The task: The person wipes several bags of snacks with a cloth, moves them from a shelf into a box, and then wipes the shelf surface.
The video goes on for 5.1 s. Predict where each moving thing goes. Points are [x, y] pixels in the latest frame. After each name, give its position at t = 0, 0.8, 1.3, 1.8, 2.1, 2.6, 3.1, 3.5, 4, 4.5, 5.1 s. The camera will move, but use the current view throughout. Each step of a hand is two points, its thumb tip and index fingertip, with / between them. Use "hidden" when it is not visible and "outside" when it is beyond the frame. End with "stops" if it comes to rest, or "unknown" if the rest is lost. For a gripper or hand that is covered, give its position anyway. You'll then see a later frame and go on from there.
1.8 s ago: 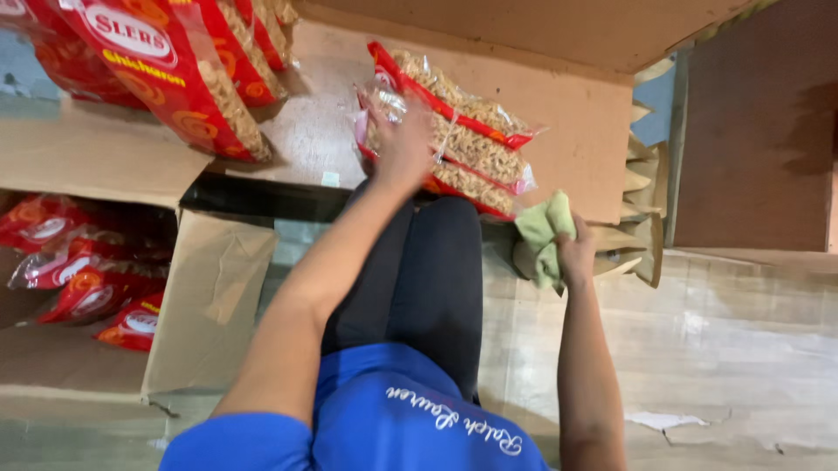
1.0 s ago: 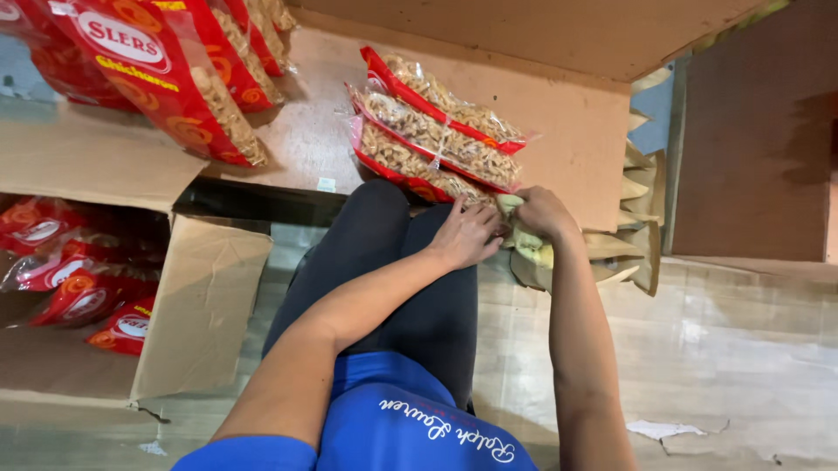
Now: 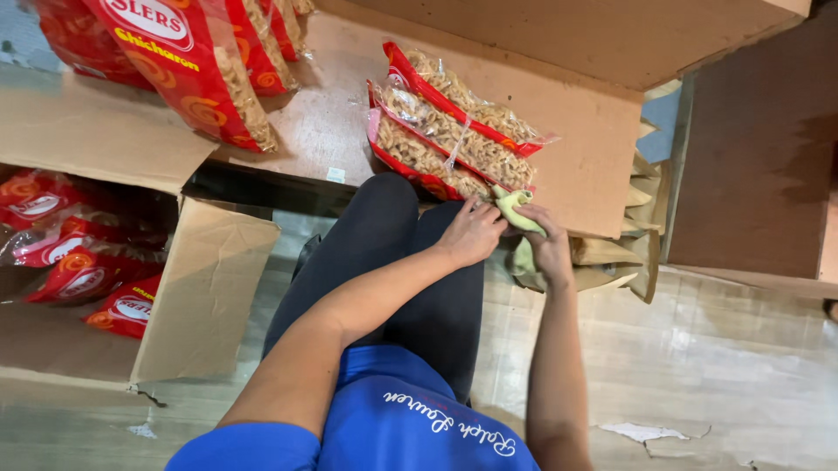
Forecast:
tied bundle of three red chicharon bags: [454, 136] [460, 139] [460, 135] [458, 131] [456, 132] [459, 135] [459, 137] [458, 136] [454, 140] [455, 142] [484, 149]
light green cloth: [520, 217] [511, 226] [537, 258] [519, 221] [509, 228] [522, 296] [500, 283] [499, 288] [496, 282] [496, 277] [508, 261]
left hand: [510, 236]/[512, 227] [521, 238]/[515, 232] [537, 237]/[542, 225] [541, 218]/[531, 215] [542, 221]/[531, 218] [464, 169]/[456, 130] [461, 159]/[466, 132] [462, 151]/[459, 150] [459, 153]/[460, 156] [478, 137]/[478, 141] [517, 147]/[516, 143]
right hand: [521, 237]/[515, 213] [510, 229]/[526, 196] [545, 267]/[569, 247] [497, 247]/[511, 217] [488, 252]/[498, 225] [531, 294]/[546, 285] [505, 287]/[520, 270] [503, 293]/[519, 275] [499, 287]/[518, 267] [495, 280]/[515, 259] [518, 259]/[544, 236]

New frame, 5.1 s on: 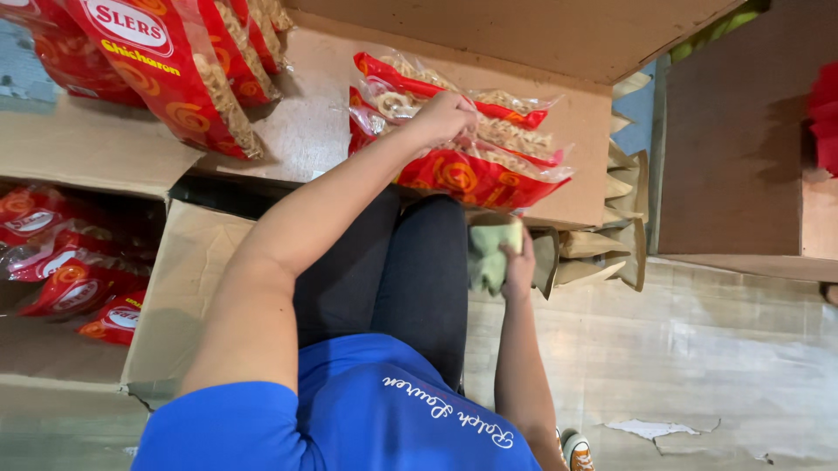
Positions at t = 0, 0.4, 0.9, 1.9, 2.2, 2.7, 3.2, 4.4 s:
tied bundle of three red chicharon bags: [456, 139] [448, 160] [429, 149] [421, 144] [419, 138] [421, 142] [419, 136] [437, 87]
light green cloth: [492, 251] [495, 247] [492, 248] [553, 203] [474, 132] [400, 141] [475, 113] [463, 163]
left hand: [485, 133]/[484, 130] [474, 124]/[465, 134] [451, 80]/[445, 98] [371, 121]/[345, 89] [371, 117]/[350, 90] [344, 122]/[340, 131] [336, 129]/[343, 144] [358, 81]/[370, 87]
right hand: [501, 249]/[525, 225] [528, 217]/[534, 197] [505, 224]/[505, 200] [556, 220]/[589, 192] [452, 164]/[460, 123] [407, 186]/[380, 153] [470, 149]/[472, 104] [477, 160]/[481, 149]

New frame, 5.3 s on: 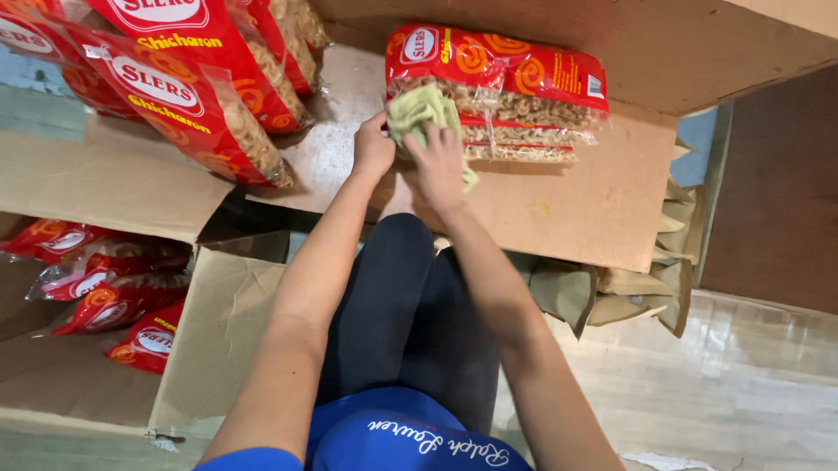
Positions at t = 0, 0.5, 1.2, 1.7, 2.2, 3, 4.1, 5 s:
tied bundle of three red chicharon bags: [496, 94] [513, 98] [487, 108] [452, 141] [454, 132] stops
light green cloth: [426, 123] [576, 138] [576, 181] [553, 212] [508, 154] [517, 170] [523, 215] [533, 164]
left hand: [416, 131]/[416, 100] [443, 136]/[407, 120] [408, 144]/[406, 123] [446, 175]/[401, 112] [492, 203]/[490, 115] stops
right hand: [413, 146]/[404, 139] [569, 159]/[589, 126] [578, 182]/[601, 139] [561, 229]/[589, 199] [504, 194]/[490, 162] [531, 216]/[497, 180] [530, 202]/[510, 174] [525, 196]/[518, 166]

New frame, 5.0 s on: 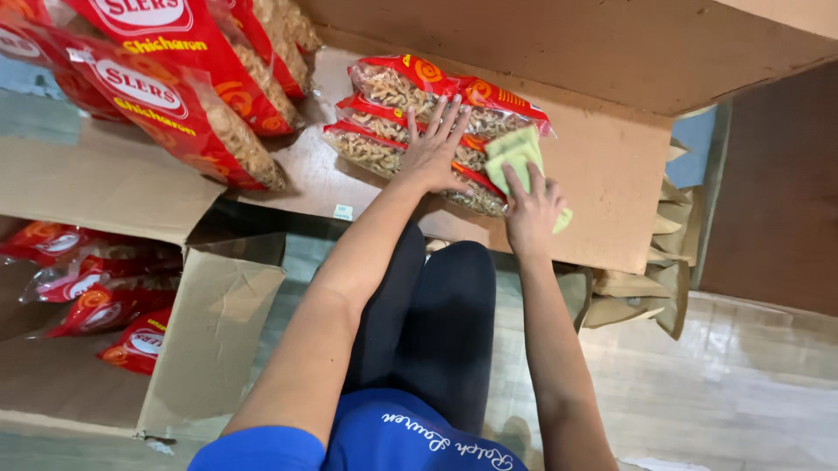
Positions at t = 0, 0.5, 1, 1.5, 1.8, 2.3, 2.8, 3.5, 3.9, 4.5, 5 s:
tied bundle of three red chicharon bags: [437, 132] [418, 135] [430, 140] [437, 147] [429, 159] [429, 165] [431, 167] [432, 168] [432, 165] [436, 169] [437, 170]
light green cloth: [520, 165] [499, 157] [442, 102] [391, 69] [342, 93] [331, 131] [381, 167] [331, 156] [319, 160] [324, 212] [353, 193]
left hand: [475, 201]/[476, 110] [524, 175]/[509, 130] [464, 102]/[472, 88] [386, 62]/[386, 59] [331, 80]/[324, 83] [332, 122]/[329, 129] [384, 193]/[407, 180] [338, 155]/[340, 149] [339, 155]/[335, 149] [355, 205]/[346, 193] [375, 202]/[389, 201]
right hand: [513, 197]/[504, 166] [506, 193]/[521, 155] [473, 135]/[482, 107] [470, 141]/[478, 108] [450, 125]/[458, 107] [428, 142]/[440, 111] [432, 148]/[442, 116] stops

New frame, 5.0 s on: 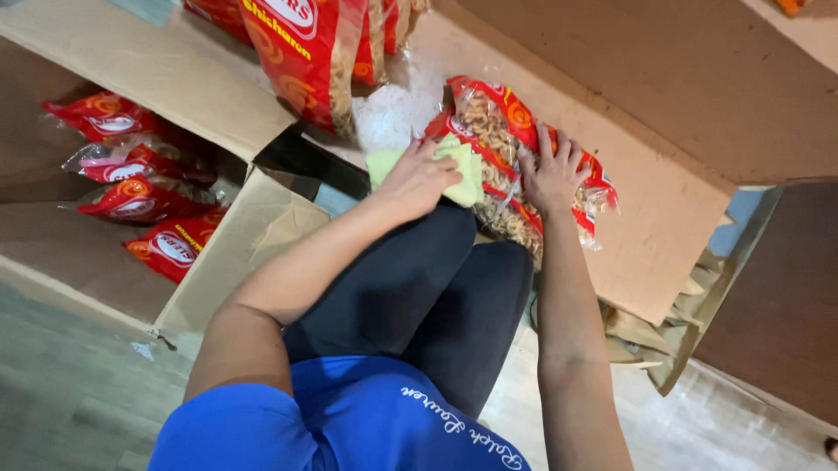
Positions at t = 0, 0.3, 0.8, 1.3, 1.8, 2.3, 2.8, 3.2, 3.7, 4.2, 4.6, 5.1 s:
tied bundle of three red chicharon bags: [513, 171] [516, 171] [517, 170] [516, 169] [514, 166] [513, 166] [515, 167] [542, 162] [551, 157] [549, 155] stops
light green cloth: [432, 170] [411, 172] [425, 159] [424, 169] [417, 146] [397, 148] [411, 176] [463, 134] [469, 95] [533, 171] [499, 116] [448, 35]
left hand: [452, 185]/[464, 189] [428, 186]/[437, 188] [462, 176]/[453, 161] [445, 175]/[436, 162] [434, 143]/[440, 142] [411, 136]/[412, 110] [421, 153]/[401, 151] [474, 136]/[451, 115] [478, 100]/[450, 90] [544, 196]/[569, 152] [501, 140]/[494, 86] [432, 79]/[425, 17]
right hand: [521, 152]/[540, 125] [520, 152]/[539, 125] [522, 150]/[543, 124] [523, 151]/[544, 124] [526, 149]/[546, 125] [526, 152]/[546, 125] [524, 151]/[545, 125] [565, 135]/[591, 124] [571, 134]/[596, 125] [571, 138]/[598, 121] [571, 137]/[597, 127] [573, 139]/[597, 129]

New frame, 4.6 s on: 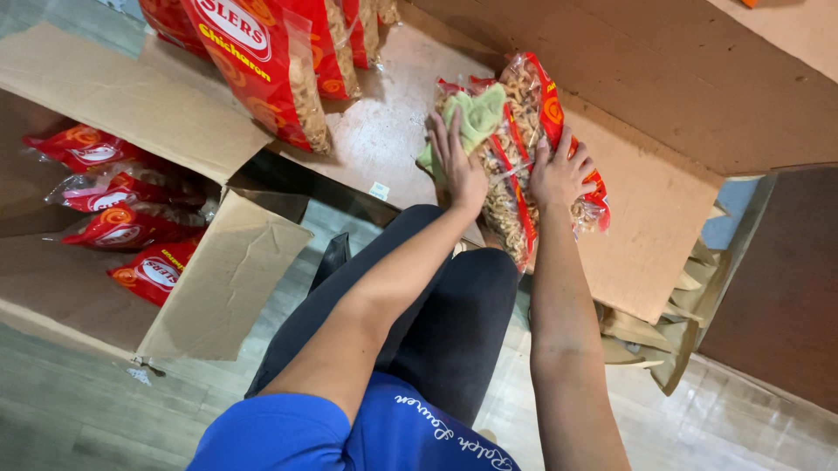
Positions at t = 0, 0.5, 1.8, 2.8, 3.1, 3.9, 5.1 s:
tied bundle of three red chicharon bags: [524, 158] [520, 156] [528, 166] [520, 160] [515, 156] [528, 159] [562, 172]
light green cloth: [466, 124] [408, 47] [549, 180] [588, 283] [619, 191] [600, 156] [631, 171]
left hand: [472, 147]/[457, 94] [398, 91]/[382, 31] [535, 184]/[534, 145] [517, 158]/[445, 148] [520, 157]/[449, 147] [520, 155]/[450, 144] [497, 186]/[525, 101]
right hand: [544, 140]/[570, 128] [546, 142]/[570, 130] [561, 174]/[590, 151] [593, 288]/[605, 277] [622, 185]/[637, 193] [582, 123]/[574, 133] [632, 202]/[630, 190]

